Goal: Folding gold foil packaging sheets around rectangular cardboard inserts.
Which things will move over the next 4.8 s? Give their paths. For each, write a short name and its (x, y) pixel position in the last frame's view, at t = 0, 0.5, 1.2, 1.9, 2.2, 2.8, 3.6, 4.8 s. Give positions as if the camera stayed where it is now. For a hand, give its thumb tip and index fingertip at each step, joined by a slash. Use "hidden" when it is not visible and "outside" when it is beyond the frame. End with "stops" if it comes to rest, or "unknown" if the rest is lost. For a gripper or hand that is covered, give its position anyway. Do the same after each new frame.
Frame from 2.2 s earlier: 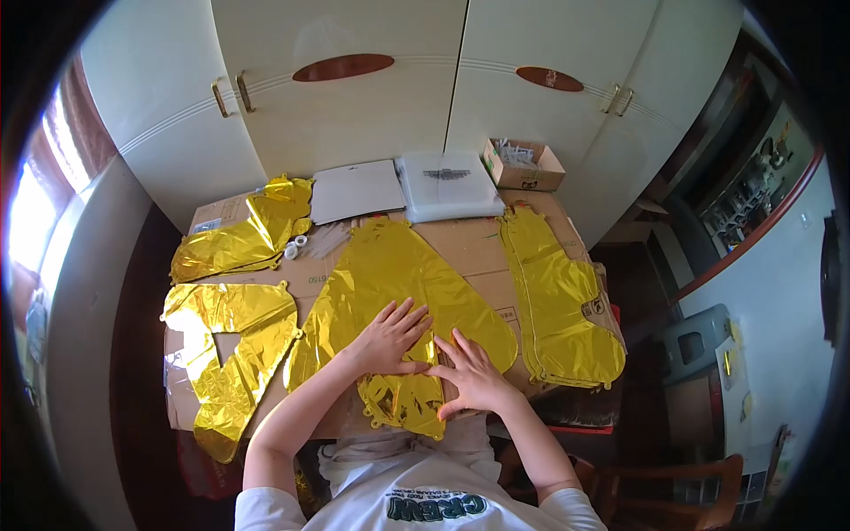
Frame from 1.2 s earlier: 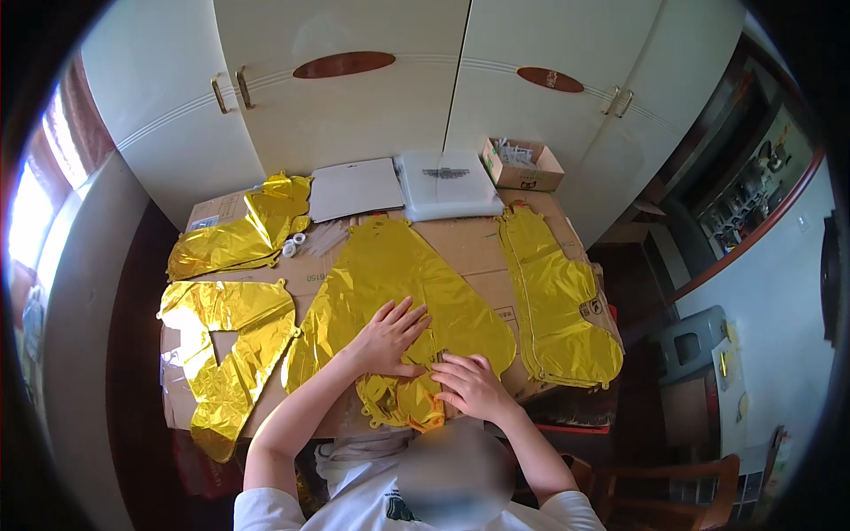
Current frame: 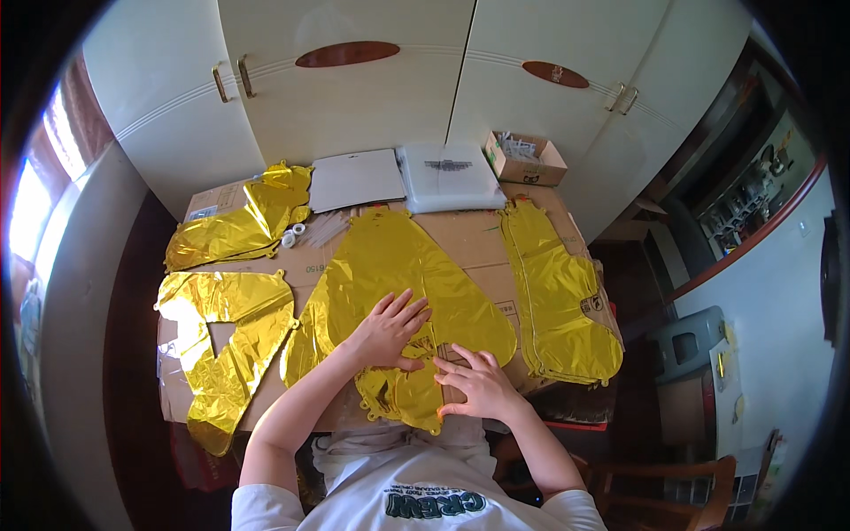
right hand: (441, 411)/(441, 378) (433, 391)/(437, 365) (434, 391)/(437, 342) (446, 402)/(440, 389) (447, 416)/(439, 402) (447, 421)/(436, 408) (444, 401)/(441, 392) (440, 354)/(440, 326)

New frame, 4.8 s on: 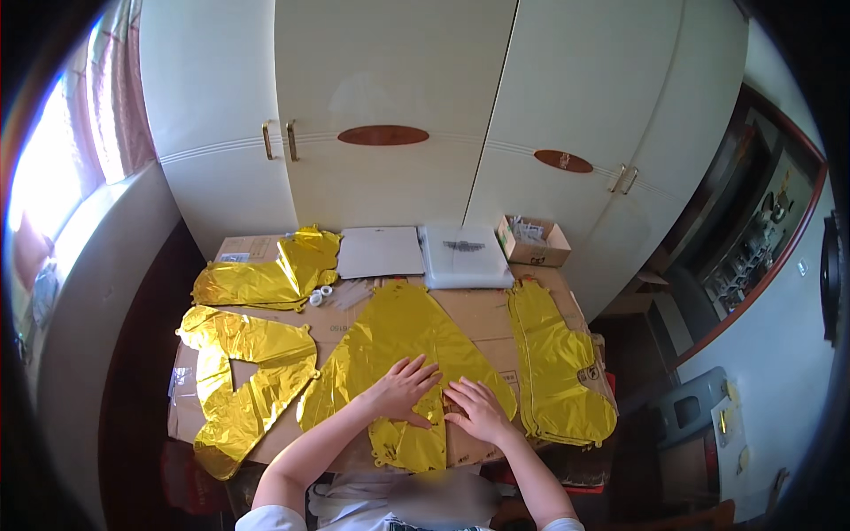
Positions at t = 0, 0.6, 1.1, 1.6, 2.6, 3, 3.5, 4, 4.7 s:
large gold foil balloon sheet: (405, 369) (407, 372) (408, 372) (409, 373) (407, 375) (407, 376) (405, 377) (419, 374) (422, 376)
left hand: (429, 425)/(439, 373) (433, 428)/(440, 376) (436, 425)/(443, 376) (430, 414)/(430, 366) (319, 432)/(298, 426) (321, 431)/(299, 426) (311, 431)/(300, 425) (428, 435)/(431, 409) (441, 442)/(439, 414)
right hand: (445, 415)/(447, 390) (455, 415)/(451, 399) (456, 416)/(453, 399) (459, 403)/(453, 387) (430, 389)/(425, 372) (431, 390)/(425, 371) (426, 392)/(422, 374) (433, 386)/(426, 371) (429, 396)/(426, 373)

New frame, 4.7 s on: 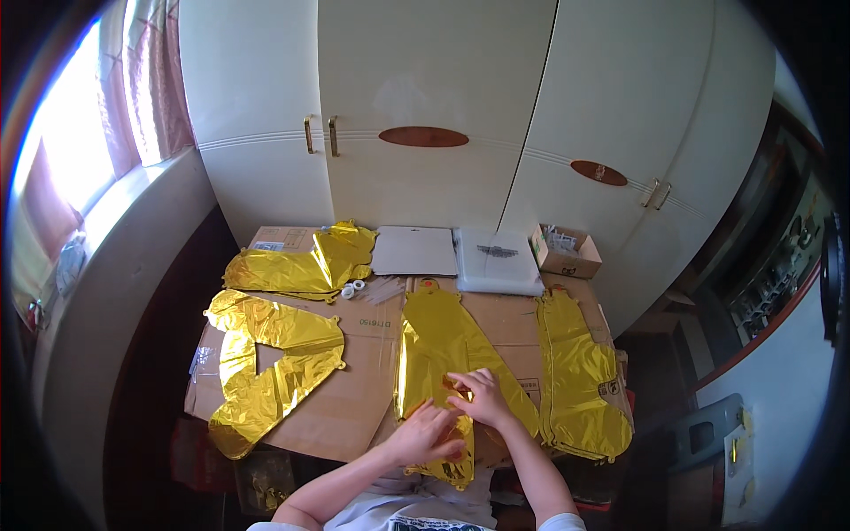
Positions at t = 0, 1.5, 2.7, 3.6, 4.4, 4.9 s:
large gold foil balloon sheet: (446, 376) (446, 379) (457, 390) stops
left hand: (458, 443)/(459, 415) (406, 366)/(403, 326) (425, 421)/(434, 362) unknown
right hand: (450, 396)/(451, 374) (455, 400)/(445, 394) (473, 409)/(463, 403) (456, 430)/(462, 403) (430, 437)/(420, 418) (430, 437)/(418, 421)

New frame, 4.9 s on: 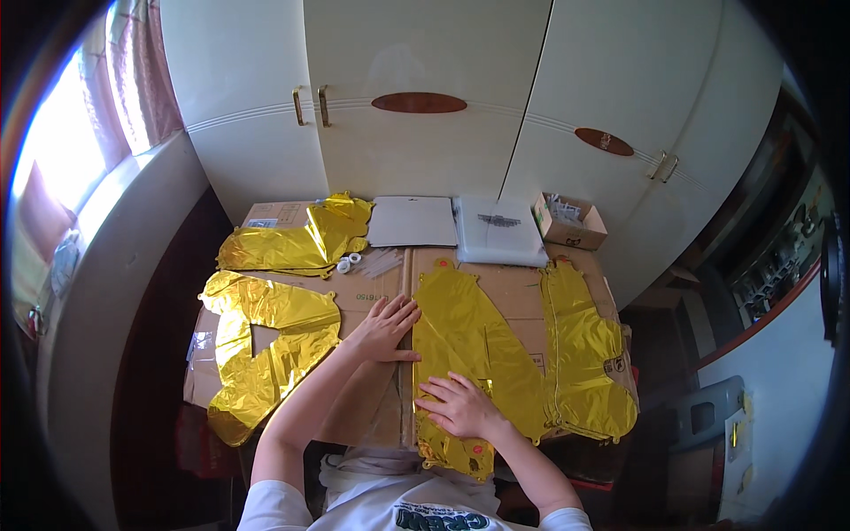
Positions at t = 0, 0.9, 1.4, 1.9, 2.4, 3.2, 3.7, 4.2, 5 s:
left hand: (419, 359)/(416, 307) (420, 363)/(414, 303) (416, 362)/(414, 296) (415, 316)/(402, 270) (418, 296)/(401, 264) (414, 396)/(422, 342) (426, 385)/(424, 322) (428, 359)/(420, 303) (417, 369)/(419, 300)

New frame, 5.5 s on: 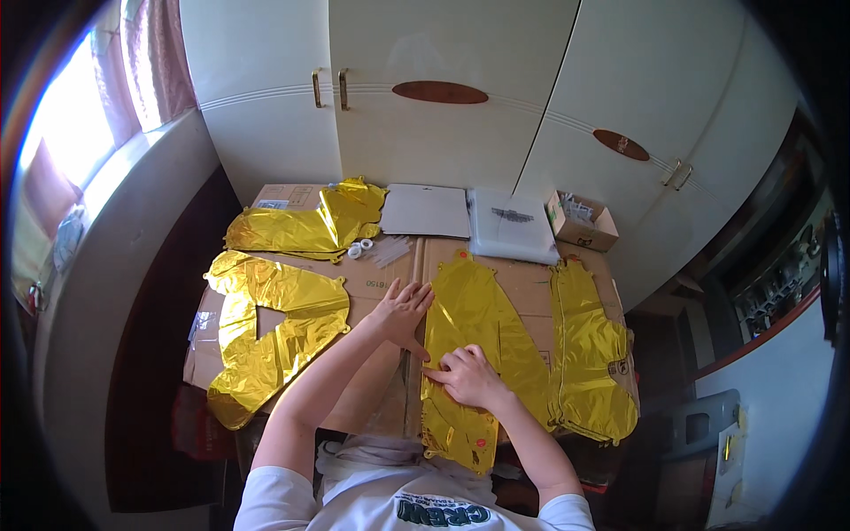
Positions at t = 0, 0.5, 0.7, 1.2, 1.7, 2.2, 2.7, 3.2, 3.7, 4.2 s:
right hand: (443, 380)/(426, 373) (445, 398)/(422, 395) (443, 402)/(422, 398) (442, 398)/(422, 393) (534, 380)/(547, 363) (522, 381)/(531, 361) (526, 381)/(539, 357) (526, 395)/(543, 372) (529, 387)/(549, 375) (536, 393)/(555, 365)

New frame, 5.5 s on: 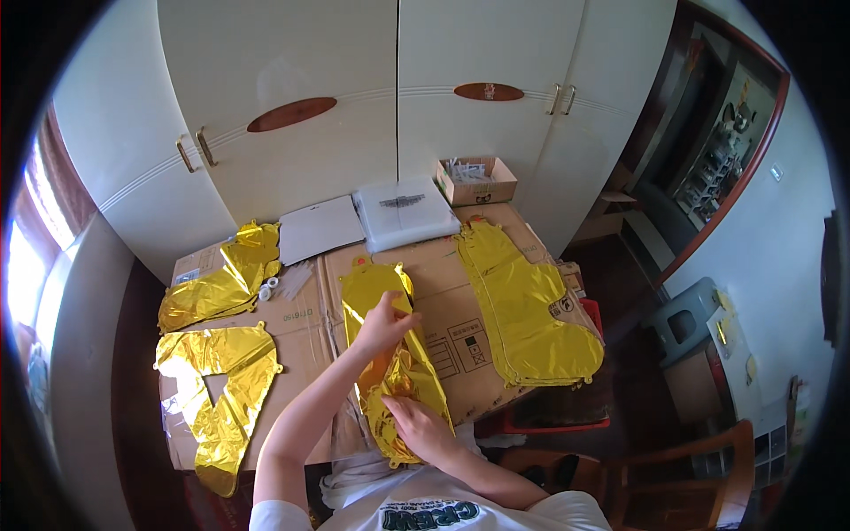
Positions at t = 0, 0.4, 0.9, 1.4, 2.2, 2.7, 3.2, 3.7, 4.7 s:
left hand: (417, 318)/(397, 295) (407, 296)/(403, 273) (405, 291)/(401, 270) (422, 385)/(413, 341) (412, 394)/(405, 352) (412, 395)/(405, 353) (412, 397)/(405, 355) (422, 392)/(414, 353) (422, 383)/(419, 343)
right hand: (398, 418)/(385, 395) (391, 420)/(378, 395) (385, 425)/(375, 398) (434, 339)/(431, 317) (405, 318)/(404, 291) (404, 311)/(403, 285) (408, 345)/(403, 317) (430, 381)/(424, 358) (436, 418)/(433, 404)

